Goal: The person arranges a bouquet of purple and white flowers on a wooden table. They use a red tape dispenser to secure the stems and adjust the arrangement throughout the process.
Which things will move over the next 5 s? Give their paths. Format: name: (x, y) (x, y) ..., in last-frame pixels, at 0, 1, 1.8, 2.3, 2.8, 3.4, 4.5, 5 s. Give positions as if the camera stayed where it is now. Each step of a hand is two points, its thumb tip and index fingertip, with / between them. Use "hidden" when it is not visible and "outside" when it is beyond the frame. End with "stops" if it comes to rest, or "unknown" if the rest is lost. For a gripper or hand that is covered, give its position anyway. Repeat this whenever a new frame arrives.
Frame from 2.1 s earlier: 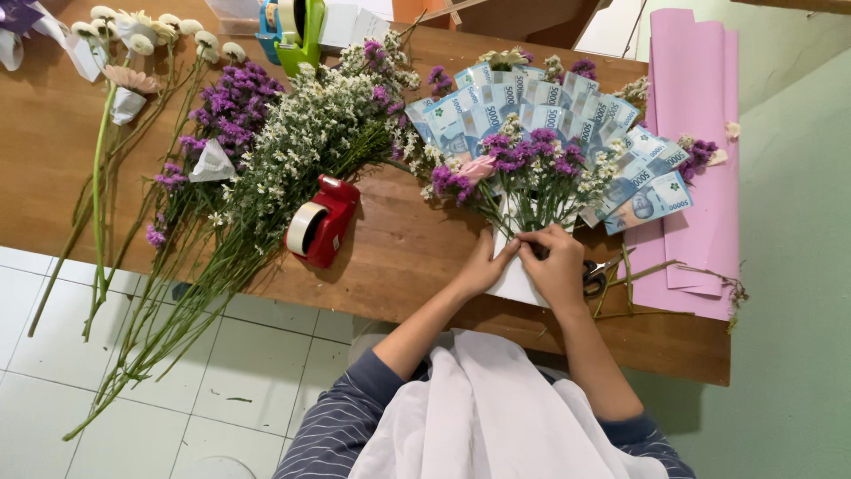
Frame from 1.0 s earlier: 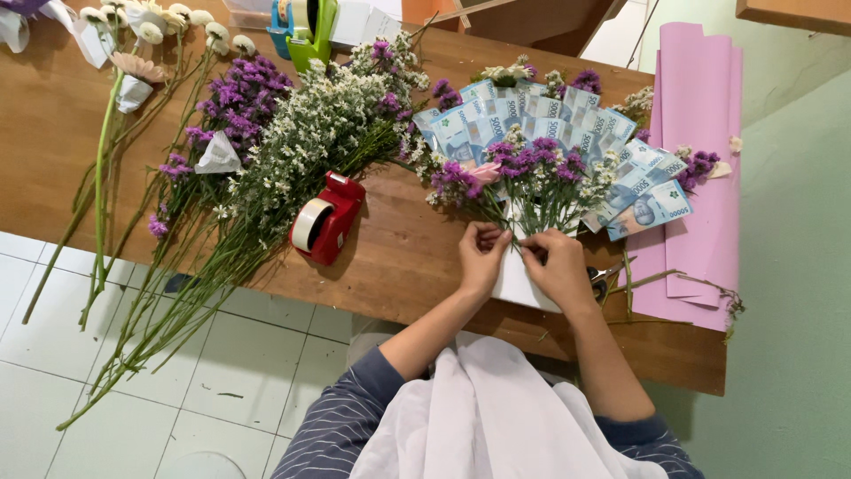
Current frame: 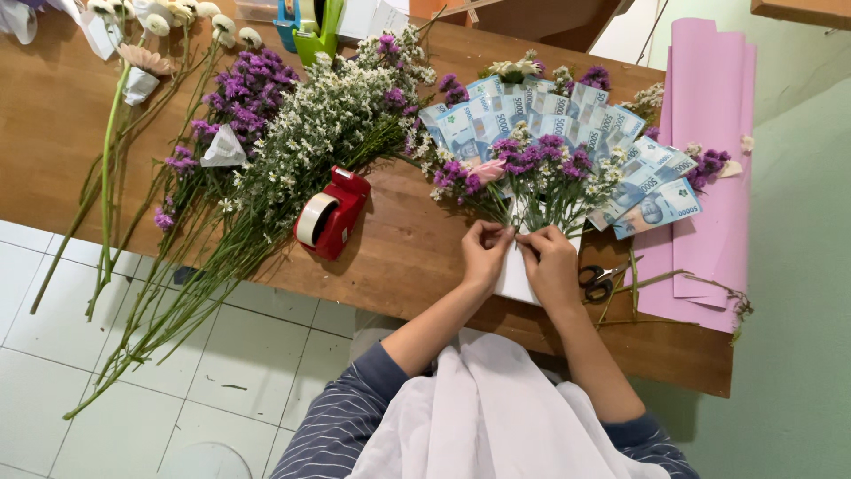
left hand: (515, 235)/(503, 234) (489, 226)/(481, 220) (498, 233)/(490, 231) (502, 236)/(492, 232) (500, 240)/(489, 235) (506, 245)/(496, 239) (512, 244)/(511, 243) (502, 234)/(493, 222)

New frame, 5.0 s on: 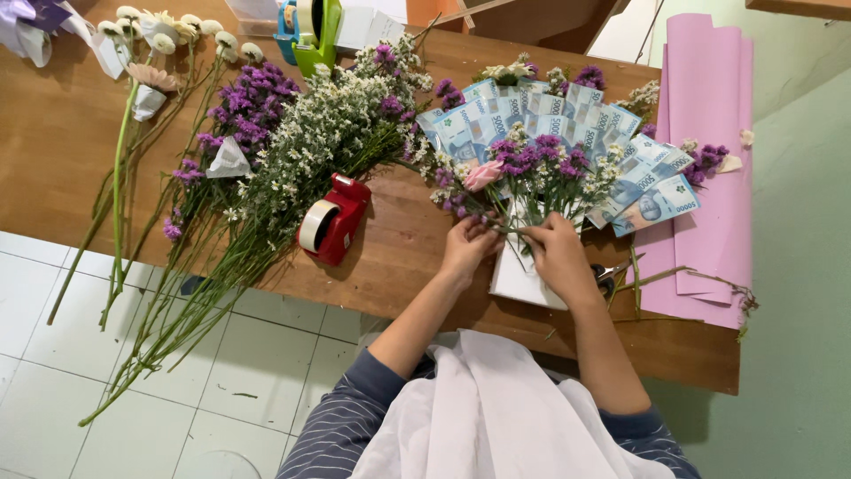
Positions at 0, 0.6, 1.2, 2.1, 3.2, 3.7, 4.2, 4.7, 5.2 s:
left hand: (500, 235)/(492, 223) (499, 227)/(492, 224) (499, 227)/(491, 223) (503, 226)/(493, 223) (502, 230)/(499, 224) (505, 223)/(498, 221) (505, 219)/(496, 219) (511, 227)/(502, 225) (511, 260)/(514, 240)
right hand: (531, 245)/(524, 244) (509, 230)/(512, 230) (509, 239)/(510, 237) (513, 239)/(510, 234) (496, 210)/(499, 203) (505, 225)/(506, 220) (509, 236)/(510, 231) (515, 241)/(516, 237) (516, 242)/(516, 238)

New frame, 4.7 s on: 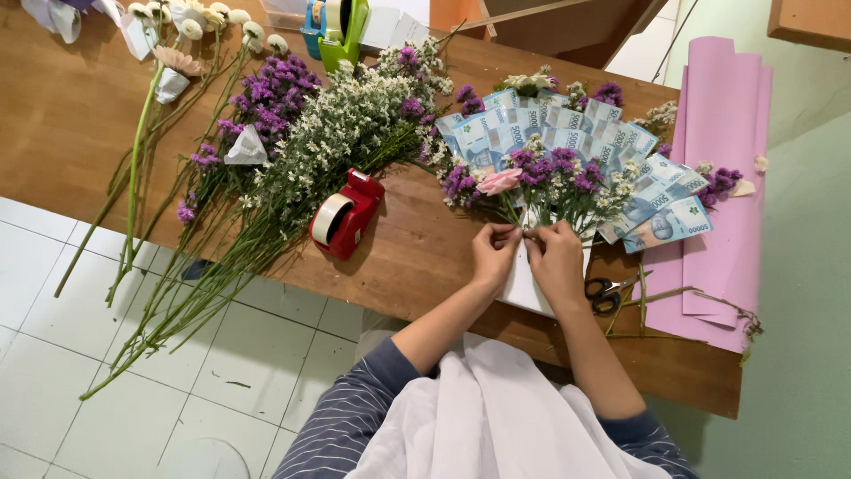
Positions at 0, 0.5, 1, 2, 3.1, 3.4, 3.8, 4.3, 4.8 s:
red tape dispenser: (347, 214) (347, 214) (347, 214) (343, 214) (427, 245) stops
left hand: (524, 235)/(515, 232) (523, 268)/(528, 248) (527, 271)/(531, 245) (527, 272)/(523, 275) (529, 263)/(524, 278) (530, 262)/(525, 271) (523, 259)/(519, 262) (513, 267)/(512, 266) (528, 273)/(529, 266)
right hand: (527, 249)/(529, 245) (528, 250)/(528, 247) (532, 252)/(530, 248) (377, 225)/(351, 169) (453, 259)/(447, 230) (447, 257)/(445, 236) (432, 263)/(431, 221) (447, 254)/(458, 237) (463, 234)/(470, 233)

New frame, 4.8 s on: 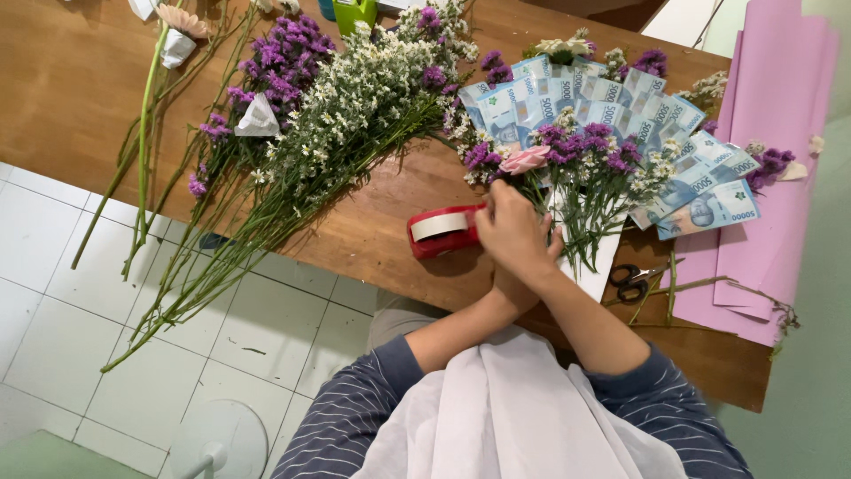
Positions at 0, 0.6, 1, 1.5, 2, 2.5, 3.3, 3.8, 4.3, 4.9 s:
left hand: (548, 263)/(550, 256) (553, 266)/(558, 252) (550, 271)/(545, 267) (551, 272)/(547, 266) (549, 270)/(542, 275) (552, 265)/(562, 242) (547, 271)/(557, 249) (547, 270)/(555, 248) (546, 271)/(557, 247) (543, 272)/(554, 241)
right hand: (482, 222)/(489, 221) (512, 218)/(522, 214) (499, 216)/(509, 215) (496, 221)/(506, 220) (495, 223)/(495, 221) (543, 202)/(551, 197) (540, 228)/(549, 225) (543, 228)/(559, 227) (543, 227)/(569, 218) (554, 228)/(577, 218)

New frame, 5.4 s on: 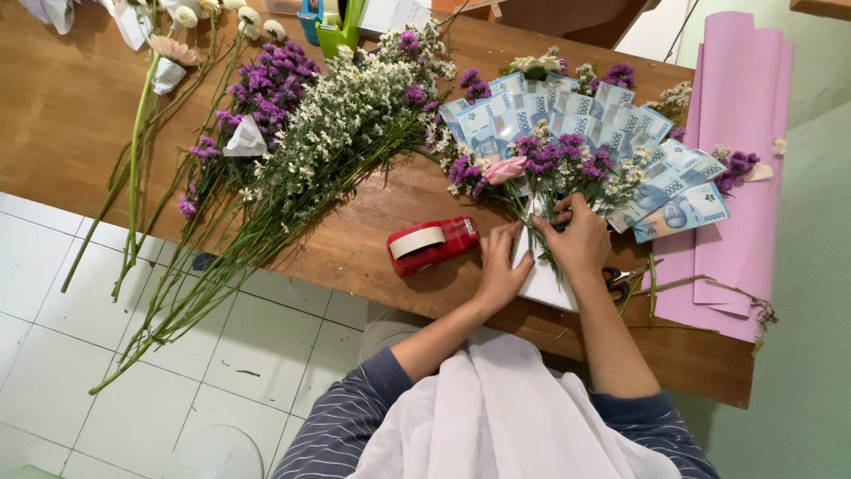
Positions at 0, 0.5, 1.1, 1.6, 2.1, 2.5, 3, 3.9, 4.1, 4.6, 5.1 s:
left hand: (532, 265)/(524, 235) (525, 253)/(521, 239) (514, 217)/(501, 211) (508, 201)/(497, 197) (498, 213)/(497, 194) (499, 211)/(488, 196) (508, 198)/(499, 198) (345, 201)/(338, 181) (339, 219)/(323, 193) (339, 242)/(331, 227) (328, 236)/(321, 226)
right hand: (535, 229)/(559, 222) (538, 227)/(554, 226) (514, 208)/(522, 203) (518, 207)/(523, 204) (511, 212)/(521, 207) (514, 211)/(521, 205) (515, 206)/(516, 202) (481, 253)/(490, 208) (456, 261)/(451, 218) (444, 237)/(429, 208) (321, 252)/(320, 234)

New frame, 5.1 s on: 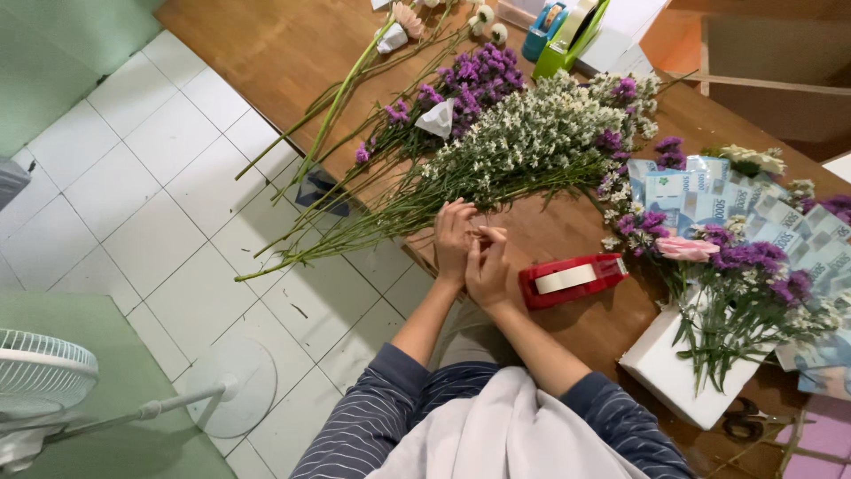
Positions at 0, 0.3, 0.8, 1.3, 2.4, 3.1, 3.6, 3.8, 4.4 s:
long stem with white button blooms: (399, 98) (399, 98) (399, 98) (380, 112) (437, 173) (444, 174) (436, 125) (419, 122) (459, 161)
peach gerbera with thick green stem: (338, 98) (338, 98) (338, 98) (338, 98) (338, 98) (338, 98) (365, 90) (364, 92) (382, 110)
left hand: (479, 230)/(477, 219) (460, 217)/(464, 206) (390, 162)/(369, 130) (397, 170)/(366, 131) (424, 234)/(429, 209) (361, 175)/(334, 157) (390, 181)/(363, 172) (391, 185)/(363, 171) (379, 172)/(370, 165)
right hand: (479, 245)/(486, 228) (475, 235)/(477, 218) (426, 242)/(428, 215) (420, 240)/(424, 210) (433, 234)/(435, 208) (436, 234)/(435, 209) (433, 167)/(430, 146) (422, 156)/(417, 142) (464, 194)/(458, 184)

